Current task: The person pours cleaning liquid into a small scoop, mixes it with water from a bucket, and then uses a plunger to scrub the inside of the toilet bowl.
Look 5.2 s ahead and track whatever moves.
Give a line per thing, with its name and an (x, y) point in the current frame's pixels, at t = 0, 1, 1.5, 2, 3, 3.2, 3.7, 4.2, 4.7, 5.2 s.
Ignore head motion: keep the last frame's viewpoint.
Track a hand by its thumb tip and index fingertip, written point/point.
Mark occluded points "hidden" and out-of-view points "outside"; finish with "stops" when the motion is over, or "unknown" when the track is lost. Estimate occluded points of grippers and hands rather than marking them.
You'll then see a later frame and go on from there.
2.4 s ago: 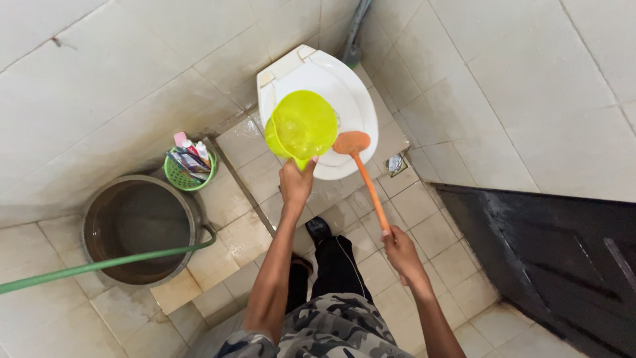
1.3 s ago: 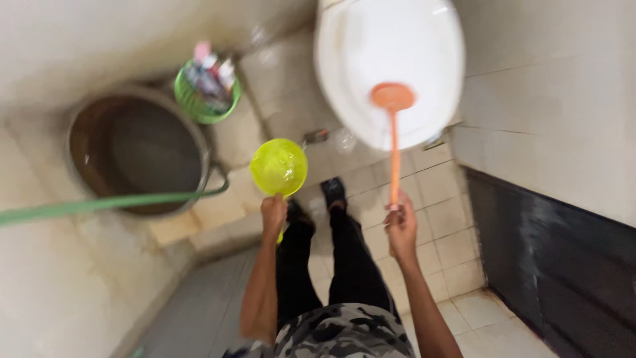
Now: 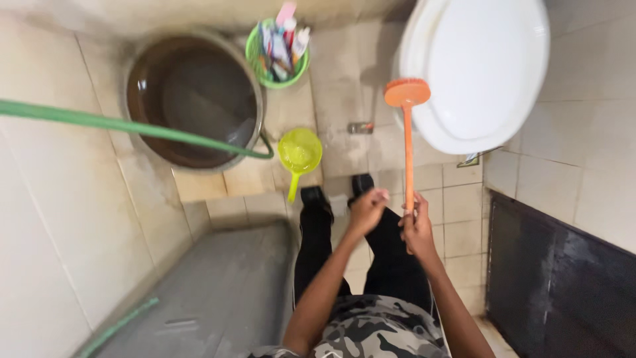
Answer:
orange long-handled toilet brush: (408, 144) (492, 129) (498, 134) (513, 130) (512, 97) (487, 142) (471, 132) (453, 104) (477, 166) (504, 209)
left hand: (383, 197)/(382, 193) (495, 174)/(494, 186) (502, 173)/(502, 186) (523, 167)/(522, 181) (511, 152)/(512, 165) (491, 185)/(492, 198) (477, 180)/(475, 197) (465, 158)/(468, 171) (486, 220)/(488, 239) (502, 254)/(505, 268)
right hand: (407, 211)/(414, 194) (504, 184)/(500, 174) (525, 184)/(515, 171) (519, 187)/(518, 171) (524, 159)/(525, 145) (503, 198)/(506, 179) (490, 192)/(491, 175) (474, 178)/(476, 158) (510, 241)/(506, 221) (533, 273)/(529, 258)

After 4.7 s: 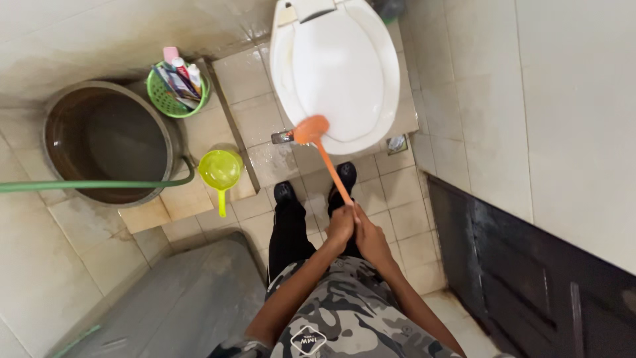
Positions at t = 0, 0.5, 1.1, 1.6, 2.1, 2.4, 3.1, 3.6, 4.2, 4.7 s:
orange long-handled toilet brush: (327, 161) (372, 193) (359, 147) (346, 146) (308, 83) (321, 146) (288, 121) (278, 83) (282, 93) (297, 163)
left hand: (351, 207)/(357, 224) (384, 233)/(388, 246) (374, 184)/(379, 197) (363, 186)/(368, 198) (331, 118)/(337, 126) (340, 179)/(346, 188) (308, 151)/(301, 158) (286, 131)/(286, 129) (295, 136)/(291, 138) (315, 203)/(315, 196)
right hand: (358, 223)/(358, 206) (393, 246)/(393, 233) (384, 197)/(382, 179) (367, 206)/(368, 186) (340, 138)/(336, 114) (346, 198)/(344, 178) (308, 171)/(305, 157) (296, 132)/(295, 123) (301, 137)/(298, 129) (327, 203)/(325, 189)

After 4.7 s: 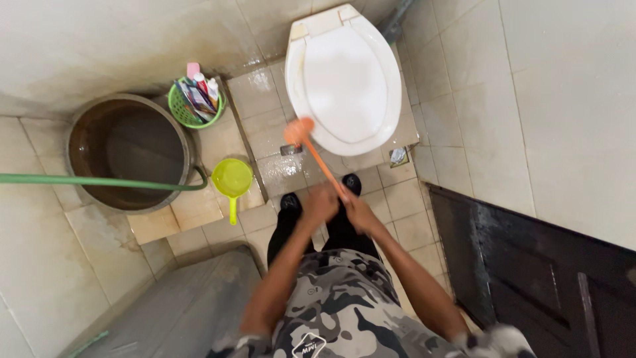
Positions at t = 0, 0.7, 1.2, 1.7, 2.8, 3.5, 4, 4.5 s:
orange long-handled toilet brush: (317, 158) (330, 185) (391, 190) (384, 189) (424, 121) (424, 98) (386, 57) (409, 115)
left hand: (335, 196)/(335, 190) (349, 222)/(351, 220) (403, 240)/(397, 231) (408, 242)/(402, 231) (429, 149)/(426, 147) (423, 132)/(413, 124) (413, 94)/(403, 86) (436, 159)/(426, 159)
right hand: (347, 196)/(344, 184) (360, 230)/(358, 216) (409, 244)/(407, 231) (412, 240)/(410, 225) (433, 164)/(434, 149) (430, 139)/(427, 130) (398, 103)/(399, 93) (420, 167)/(426, 152)

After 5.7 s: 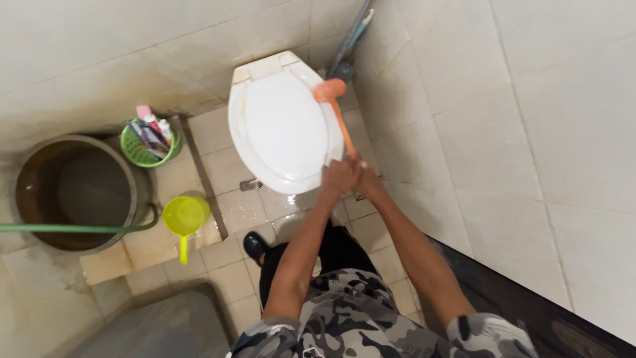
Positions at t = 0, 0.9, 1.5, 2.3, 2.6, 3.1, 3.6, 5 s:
orange long-handled toilet brush: (341, 119) (339, 87) (344, 193) (341, 228) (347, 238) (337, 212) (326, 172) (252, 104)
left hand: (365, 167)/(355, 170) (367, 132)/(353, 134) (359, 253)/(350, 241) (358, 298)/(353, 280) (369, 300)/(362, 282) (361, 271)/(349, 266) (340, 226)/(331, 218) (280, 167)/(276, 145)
right hand: (351, 172)/(354, 165) (356, 148)/(357, 145) (367, 254)/(371, 238) (358, 284)/(350, 268) (369, 294)/(363, 276) (360, 264)/(349, 274) (339, 223)/(328, 231) (280, 147)/(276, 141)

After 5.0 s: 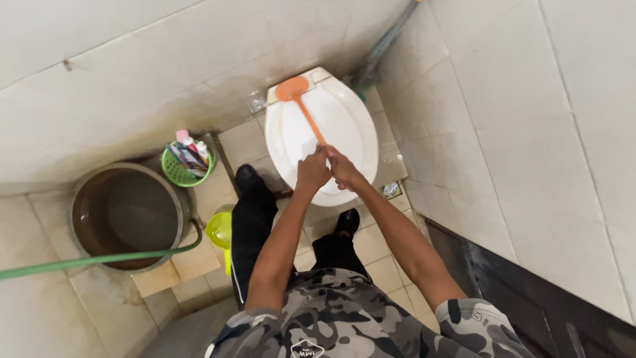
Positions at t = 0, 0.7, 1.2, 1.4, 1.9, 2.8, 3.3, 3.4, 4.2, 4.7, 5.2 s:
orange long-handled toilet brush: (307, 115) (311, 106) (309, 109) (308, 108) (323, 133) (363, 246) (367, 257) (366, 258) (350, 233) (353, 234) (325, 177)
left hand: (329, 168)/(325, 150) (326, 156)/(323, 144) (318, 153)/(319, 139) (321, 148)/(320, 138) (330, 184)/(326, 178) (380, 282)/(381, 288) (385, 295)/(385, 300) (382, 295)/(383, 299) (372, 265)/(369, 270) (369, 269)/(366, 273) (336, 227)/(336, 220)
right hand: (333, 150)/(326, 147) (327, 141)/(325, 138) (324, 143)/(326, 140) (323, 151)/(325, 133) (346, 184)/(345, 169) (390, 306)/(389, 289) (394, 321)/(392, 302) (393, 321)/(391, 302) (378, 289)/(377, 272) (376, 293)/(376, 274) (347, 227)/(346, 209)

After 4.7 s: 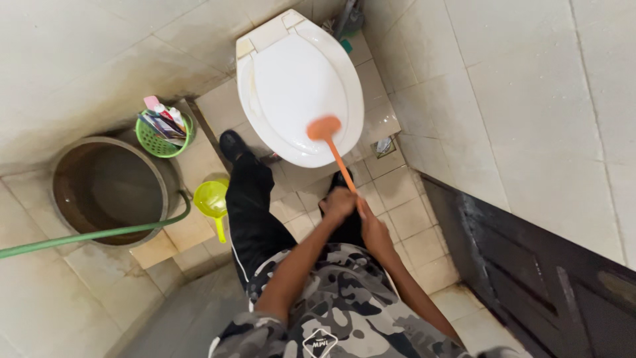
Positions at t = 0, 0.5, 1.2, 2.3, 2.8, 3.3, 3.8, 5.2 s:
orange long-handled toilet brush: (338, 159) (305, 97) (301, 102) (341, 152) (358, 97) (381, 165) (383, 103) (316, 103)
left hand: (356, 195)/(353, 200) (320, 153)/(320, 147) (315, 150)/(315, 143) (362, 178)/(356, 189) (342, 184)/(341, 185) (371, 200)/(365, 196) (379, 194)/(370, 190) (323, 179)/(325, 180)
right hand: (362, 214)/(362, 197) (331, 150)/(330, 132) (330, 149)/(331, 133) (367, 205)/(370, 189) (369, 139)/(373, 130) (398, 213)/(389, 218) (397, 143)/(389, 154) (346, 158)/(346, 141)

